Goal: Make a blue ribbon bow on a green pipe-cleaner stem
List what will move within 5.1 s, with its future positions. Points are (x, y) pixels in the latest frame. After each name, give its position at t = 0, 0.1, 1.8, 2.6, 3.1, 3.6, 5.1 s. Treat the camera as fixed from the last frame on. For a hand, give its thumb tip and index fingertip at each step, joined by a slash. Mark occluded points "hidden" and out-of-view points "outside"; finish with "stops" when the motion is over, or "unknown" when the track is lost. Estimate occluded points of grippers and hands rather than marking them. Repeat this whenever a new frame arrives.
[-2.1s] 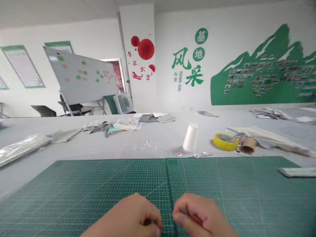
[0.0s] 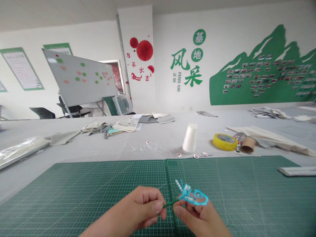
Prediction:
blue beaded bow on green stem: (183, 196) (183, 196) (170, 222) (177, 188) (190, 218) outside outside
left hand: (166, 202)/(164, 219) (166, 202)/(164, 219) (159, 219)/outside (161, 196)/(158, 212) (168, 217)/outside outside outside
right hand: (171, 207)/(175, 213) (171, 206)/(174, 213) (178, 220)/(178, 232) unknown

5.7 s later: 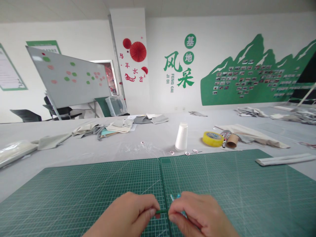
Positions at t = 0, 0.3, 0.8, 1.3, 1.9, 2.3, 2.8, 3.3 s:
blue beaded bow on green stem: (167, 211) (171, 188) (171, 185) (173, 185) (174, 187) (174, 188) (176, 190) (177, 192)
left hand: (154, 211)/(159, 227) (154, 194)/(156, 207) (155, 192)/(156, 205) (156, 192)/(156, 205) (158, 194)/(157, 207) (158, 194)/(157, 207) (160, 199)/(156, 209) (161, 203)/(154, 211)
right hand: (172, 213)/(170, 223) (174, 212)/(170, 223) (174, 210)/(169, 219) (172, 207)/(169, 217) (170, 204)/(173, 219) (169, 204)/(173, 219) (167, 204)/(171, 218) (165, 207)/(171, 219)

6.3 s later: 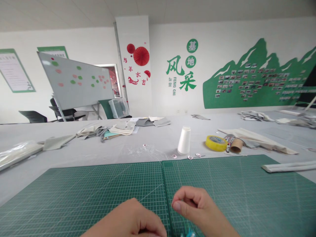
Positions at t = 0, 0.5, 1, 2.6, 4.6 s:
blue beaded bow on green stem: (188, 234) (167, 189) (170, 186) stops
left hand: outside (152, 195)/(153, 210) (156, 194)/(156, 205) (154, 195)/(158, 199) (154, 192)/(158, 199)

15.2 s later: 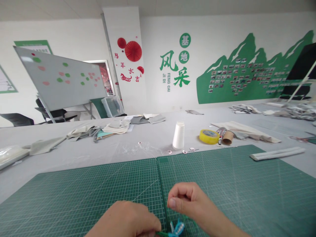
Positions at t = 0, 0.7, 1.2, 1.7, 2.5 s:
blue beaded bow on green stem: (173, 233) (161, 187) (169, 195) (174, 232) (163, 184)
left hand: (153, 230)/outside (146, 193)/(153, 195) (151, 199)/(159, 208) (158, 229)/outside (148, 192)/(154, 199)
right hand: (166, 203)/(170, 210) (168, 214)/(167, 226) (163, 202)/(173, 215) (168, 202)/(172, 211) unknown

